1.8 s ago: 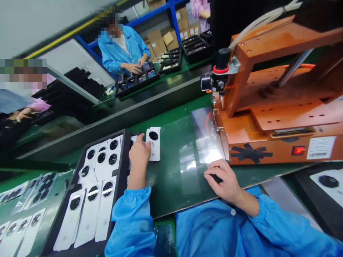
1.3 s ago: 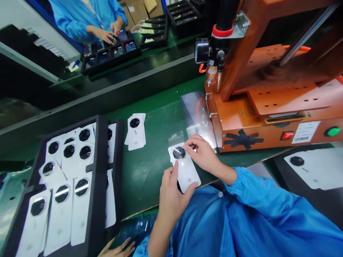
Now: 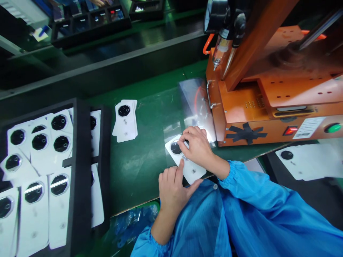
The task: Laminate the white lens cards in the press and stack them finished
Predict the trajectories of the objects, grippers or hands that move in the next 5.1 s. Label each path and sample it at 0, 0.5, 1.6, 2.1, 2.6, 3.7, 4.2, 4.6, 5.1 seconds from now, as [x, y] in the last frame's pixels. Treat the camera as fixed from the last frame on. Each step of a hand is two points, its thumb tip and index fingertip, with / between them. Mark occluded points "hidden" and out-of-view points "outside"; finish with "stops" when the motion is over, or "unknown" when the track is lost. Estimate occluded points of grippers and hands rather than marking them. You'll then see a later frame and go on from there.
white lens card: [185, 160] [186, 161] [305, 183] outside outside outside outside outside [296, 94]
white lens card: [292, 109] [292, 109] [292, 109] [292, 109] [292, 109] [292, 109] [294, 102] [312, 101] [268, 186]
right hand: [180, 140]/[182, 145] [180, 141]/[181, 143] outside outside outside outside outside outside [304, 105]/[288, 102]

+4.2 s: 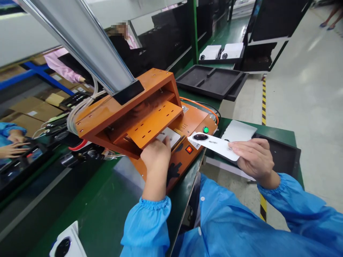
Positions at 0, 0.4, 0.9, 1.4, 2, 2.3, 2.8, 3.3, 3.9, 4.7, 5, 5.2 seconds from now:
white lens card: [214, 145] [196, 129] [164, 135] [165, 138] [172, 142] stops
white lens card: [170, 137] [164, 143] [186, 211] [189, 214] [183, 190] [186, 201] [231, 144] [229, 143] [225, 147] stops
left hand: [166, 138]/[159, 145] [153, 143]/[152, 140] [178, 216]/[181, 223] [177, 218]/[182, 222] [175, 195]/[178, 197] [176, 207]/[179, 208] [196, 218]/[194, 205] [169, 253]/[169, 239] [135, 244]/[129, 234] [130, 235]/[128, 233] [129, 235]/[130, 232] [139, 231]/[128, 222]
right hand: [234, 150]/[232, 151] [215, 137]/[211, 135] [172, 137]/[169, 138] [170, 145]/[170, 141] [215, 135]/[207, 129] [215, 152]/[209, 144] [233, 145]/[233, 145] [229, 142]/[229, 136] [133, 230]/[136, 229] [127, 229]/[130, 227] [126, 232]/[130, 230] [132, 228]/[135, 226]

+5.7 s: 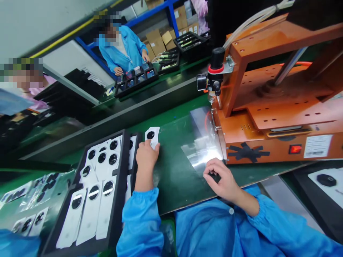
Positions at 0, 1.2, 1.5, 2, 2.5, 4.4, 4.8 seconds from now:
white lens card: [151, 140] [187, 176] [194, 178] [194, 177] [193, 177] [250, 185] outside
left hand: [160, 146]/[152, 143] [183, 187]/[182, 174] [197, 197]/[188, 180] [200, 197]/[196, 183] [201, 198]/[196, 183] unknown
right hand: [206, 176]/[206, 178] [202, 163]/[202, 167] [196, 155]/[195, 158] [188, 162]/[189, 165] [188, 160]/[190, 163] [290, 218]/[270, 205] outside

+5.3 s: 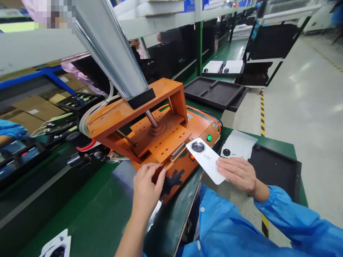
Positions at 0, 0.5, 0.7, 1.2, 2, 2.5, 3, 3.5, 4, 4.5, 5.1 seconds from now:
white lens card: [178, 151] [178, 151] [174, 144] [173, 143] [169, 160] [190, 212] [200, 208] [190, 196] [229, 163] [229, 154] [222, 160]
white lens card: [207, 160] [214, 154] [213, 152] [203, 140] [194, 136] [169, 142] [174, 148] stops
left hand: [163, 170]/[162, 166] [161, 148]/[157, 147] [165, 145]/[161, 146] [167, 139]/[162, 142] [163, 160]/[162, 158] [184, 223]/[189, 227] [184, 216]/[190, 217] [177, 208]/[181, 211] [205, 220]/[203, 201] [194, 246]/[199, 232] outside
right hand: [226, 173]/[218, 170] [230, 162]/[227, 163] [229, 161]/[227, 162] [220, 146]/[216, 147] [210, 142]/[203, 141] [177, 140]/[172, 141] [195, 146]/[186, 138] [217, 146]/[210, 138] [228, 165]/[228, 163] [229, 154]/[229, 150] [170, 241]/[163, 247]

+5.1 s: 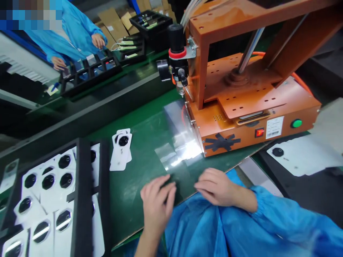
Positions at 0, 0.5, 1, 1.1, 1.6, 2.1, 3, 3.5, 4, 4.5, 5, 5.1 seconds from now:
white lens card: [121, 151] [121, 151] [121, 151] [121, 151] [121, 151] [121, 148] [177, 175] [176, 172] stops
left hand: [173, 188]/[175, 182] [163, 155]/[161, 150] [161, 155]/[161, 152] [163, 156]/[162, 149] [148, 149]/[144, 140] [121, 149]/[109, 145] [192, 194]/[178, 178] [190, 191]/[179, 175] stops
right hand: [201, 186]/[196, 185] [163, 150]/[162, 150] [162, 152]/[162, 153] [164, 152]/[165, 152] [180, 161]/[180, 162] [180, 163]/[178, 165] [169, 150]/[171, 154] [168, 158]/[170, 161] [170, 156]/[172, 159] [171, 155]/[173, 158] stops

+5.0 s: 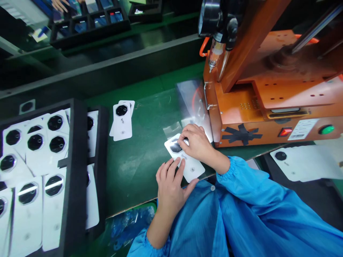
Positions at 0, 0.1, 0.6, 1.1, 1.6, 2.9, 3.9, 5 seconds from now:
white lens card: [285, 110] [285, 110] [285, 110] [285, 110] [285, 110] [286, 105] [265, 177] [260, 161]
white lens card: [184, 158] [185, 158] [182, 160] [238, 169] outside outside [296, 97] [278, 105]
left hand: [195, 178]/[185, 162] [194, 178]/[185, 162] [191, 181]/[189, 170] [184, 178]/[181, 141] [256, 118]/[248, 111] [268, 95]/[254, 98] [255, 176]/[242, 179] [241, 162]/[242, 163]
right hand: [180, 140]/[181, 142] [180, 140]/[181, 142] [206, 180]/[190, 168] [279, 196]/[258, 178] outside outside [317, 112]/[308, 102] [315, 149]/[328, 135]

